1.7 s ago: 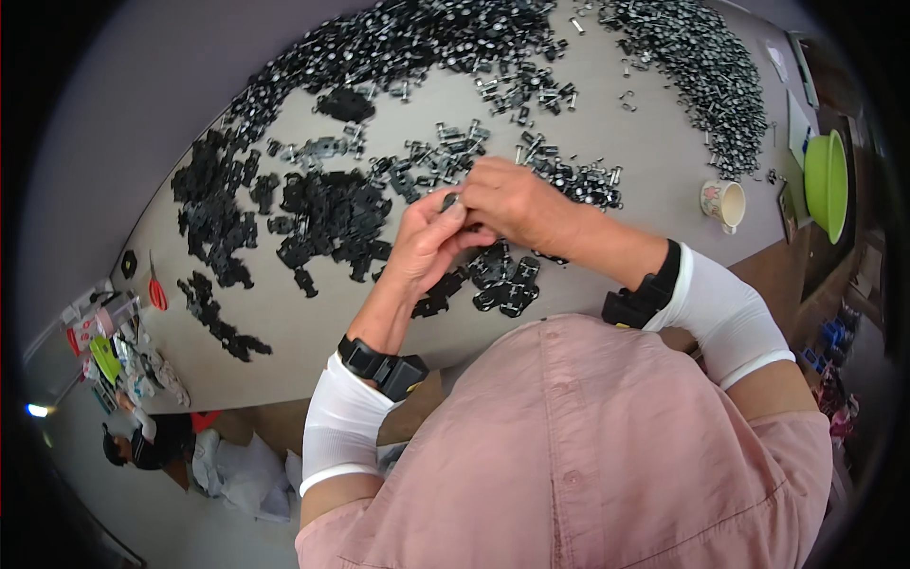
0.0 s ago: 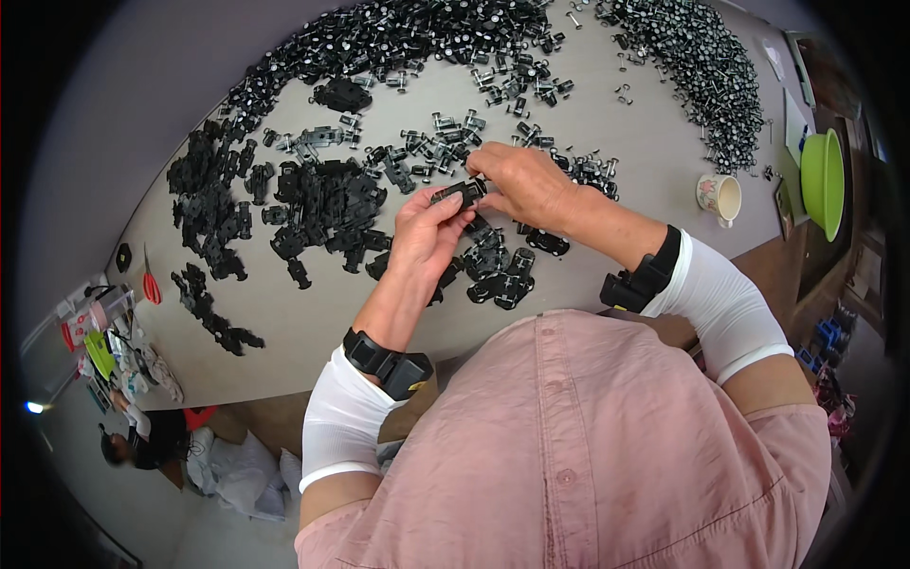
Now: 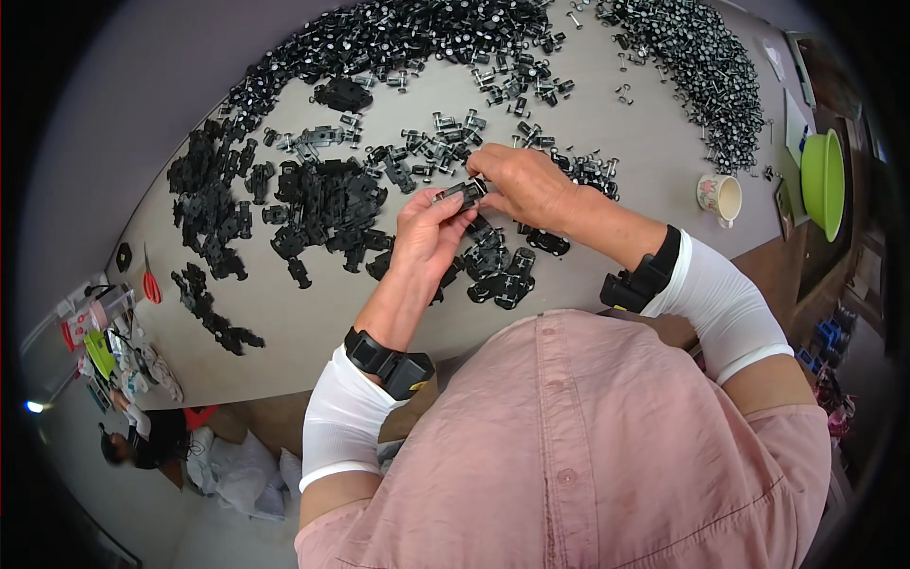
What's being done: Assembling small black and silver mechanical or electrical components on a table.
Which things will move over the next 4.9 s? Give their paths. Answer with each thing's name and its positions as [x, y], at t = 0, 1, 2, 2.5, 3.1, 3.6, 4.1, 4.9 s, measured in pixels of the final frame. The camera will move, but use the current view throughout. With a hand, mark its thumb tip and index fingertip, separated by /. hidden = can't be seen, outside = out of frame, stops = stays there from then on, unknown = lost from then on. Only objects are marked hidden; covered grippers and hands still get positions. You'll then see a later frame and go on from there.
left hand: [456, 192]/[453, 188] [462, 202]/[457, 195] [351, 260]/[341, 248] [333, 340]/[300, 336] [350, 332]/[306, 321] [338, 340]/[301, 329] [330, 326]/[302, 316] [356, 307]/[338, 302]
right hand: [489, 203]/[479, 172] [486, 210]/[476, 178] [608, 153]/[603, 127] [622, 170]/[610, 133] [619, 183]/[614, 131] [627, 180]/[620, 138] [637, 215]/[635, 178] [669, 236]/[667, 218]

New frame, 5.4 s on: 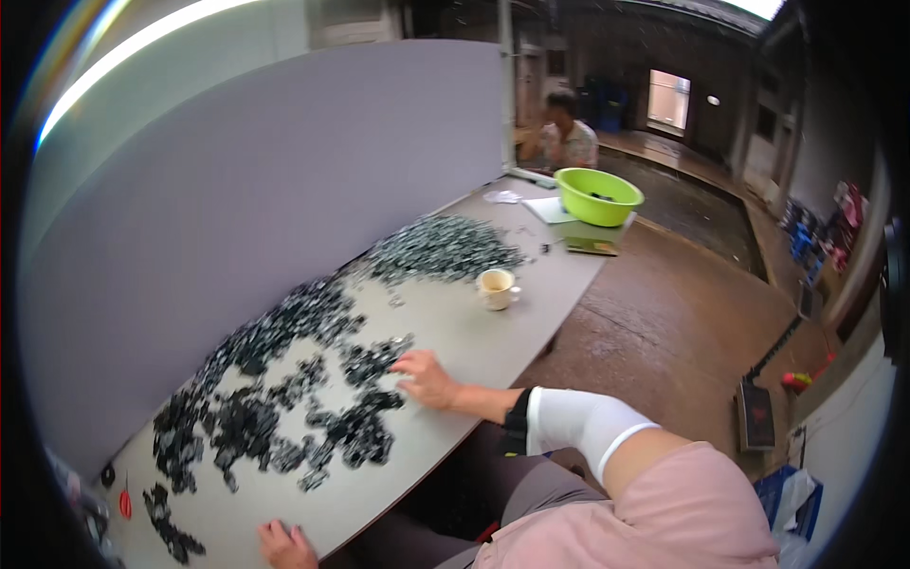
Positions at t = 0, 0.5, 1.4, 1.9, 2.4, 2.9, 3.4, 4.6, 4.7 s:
black toy car chassis with wheels: [384, 401] [384, 401] [430, 416] [418, 439] [415, 451] hidden hidden hidden hidden
bunch of assembled black toy car chassis: [360, 434] [360, 434] [360, 434] [392, 430] [389, 439] [399, 441] [394, 444] hidden hidden
left hand: [296, 526]/[280, 521] [313, 528]/[295, 515] [408, 469]/[377, 425] [416, 464]/[374, 425] [423, 477]/[345, 428] [403, 462]/[385, 434] [400, 465]/[377, 436] [385, 486]/[376, 472] [362, 475]/[353, 464]
right hand: [401, 374]/[395, 364] [424, 385]/[412, 370] [444, 410]/[430, 402] [431, 440]/[398, 399] [431, 450]/[390, 407] [424, 442]/[402, 419] [423, 449]/[384, 400] [383, 427]/[364, 422] [378, 425]/[359, 421]

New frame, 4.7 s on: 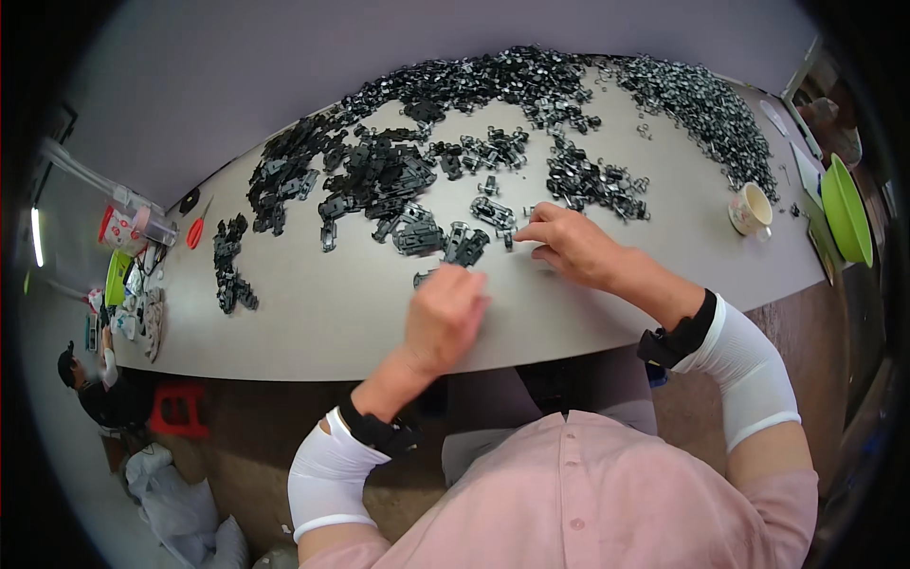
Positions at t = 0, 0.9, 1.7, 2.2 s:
black plastic chassis plate: [471, 249] [475, 252] [547, 262] [546, 260]
small bunch of black and silver wheel axles: [626, 203] hidden [616, 221] [598, 238]
left hand: [487, 312]/[486, 296] [470, 264]/[471, 247] [543, 271]/[547, 259] [542, 268]/[544, 256]
right hand: [540, 258]/[521, 241] [579, 218]/[574, 213] [624, 221]/[609, 204] [602, 266]/[617, 238]

